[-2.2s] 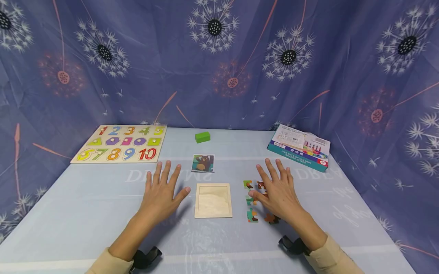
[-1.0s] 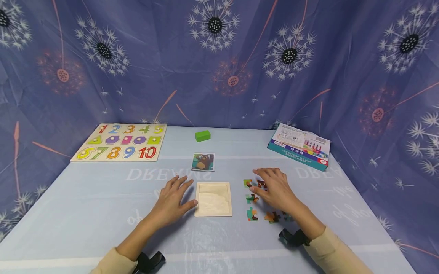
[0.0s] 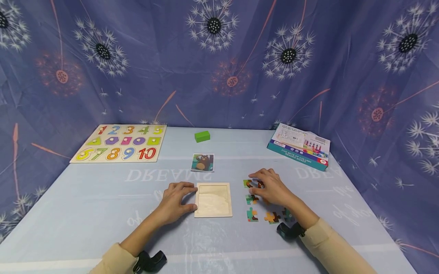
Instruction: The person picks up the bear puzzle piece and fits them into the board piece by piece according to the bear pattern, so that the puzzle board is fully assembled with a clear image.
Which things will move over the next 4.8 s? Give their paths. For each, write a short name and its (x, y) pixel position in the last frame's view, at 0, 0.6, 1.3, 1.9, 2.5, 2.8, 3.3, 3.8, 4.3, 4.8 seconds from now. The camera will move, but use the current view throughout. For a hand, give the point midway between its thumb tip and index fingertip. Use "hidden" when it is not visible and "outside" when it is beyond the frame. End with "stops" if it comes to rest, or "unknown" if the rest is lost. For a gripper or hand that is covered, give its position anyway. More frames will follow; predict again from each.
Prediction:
square wooden puzzle board: (213, 199) (215, 200) (219, 201) stops
lime green corner puzzle piece: (248, 183) (248, 183) (248, 184) (246, 184) (227, 187) (220, 189) (212, 191) stops
left hand: (196, 200) (199, 201) (202, 202) stops
right hand: (250, 185) (251, 186) (251, 187) (249, 187) (230, 190) (222, 192) (213, 194) (213, 193) (213, 193) (223, 186)

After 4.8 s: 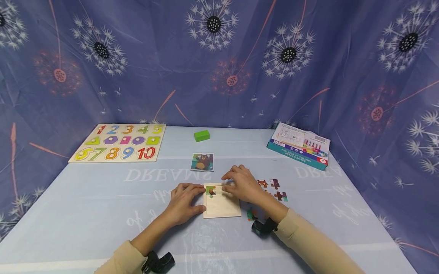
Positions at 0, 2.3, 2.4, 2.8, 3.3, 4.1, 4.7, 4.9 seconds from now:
bear face puzzle piece: (263, 183) (231, 190) (226, 190) (221, 191) stops
right hand: (223, 186) (235, 191) (230, 192) (223, 193) stops

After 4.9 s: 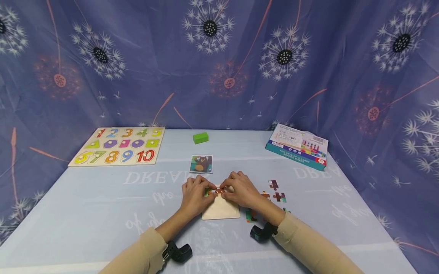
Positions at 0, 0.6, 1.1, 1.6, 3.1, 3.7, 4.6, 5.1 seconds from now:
dark purple corner puzzle piece: (273, 184) (273, 184) (273, 184) (273, 184) (248, 186) (230, 191) stops
left hand: (216, 193) (216, 193) (216, 193) (215, 193) (215, 193) (216, 193) (218, 193) (226, 192)
right hand: (220, 194) (236, 188) (274, 185) (278, 186) (251, 188) (231, 193) stops

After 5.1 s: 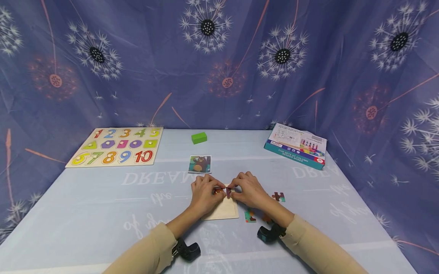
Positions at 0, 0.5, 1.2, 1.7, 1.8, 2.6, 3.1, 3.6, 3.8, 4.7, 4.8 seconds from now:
left hand: (225, 192) (224, 192) (225, 193) (225, 192) (225, 193) (203, 201) stops
right hand: (230, 194) (231, 194) (231, 194) (230, 194) (230, 194) (230, 194) (231, 194) (240, 193) (247, 196) (251, 203) (251, 203)

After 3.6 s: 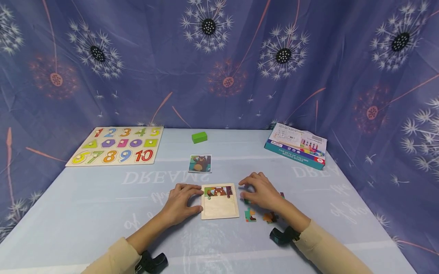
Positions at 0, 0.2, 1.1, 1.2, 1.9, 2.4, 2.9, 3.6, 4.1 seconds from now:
teal edge puzzle piece: (247, 201) (247, 201) (249, 200) (248, 200) (246, 198) (222, 200) (211, 201) stops
right hand: (240, 192) (247, 196) (252, 203) (252, 203) (249, 201) (225, 201) (213, 202) stops

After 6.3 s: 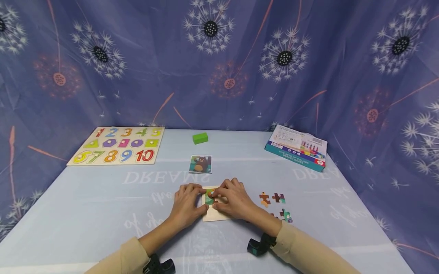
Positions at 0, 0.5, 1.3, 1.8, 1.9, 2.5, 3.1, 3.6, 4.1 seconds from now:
brown and orange belly puzzle piece: (264, 199) (264, 199) (264, 199) (264, 199) (264, 199) (264, 199) (264, 199) (264, 199) (243, 198)
right hand: (212, 203) (213, 198) (212, 198) (212, 198) (213, 197) (247, 191) (269, 202) (269, 202) (247, 202)

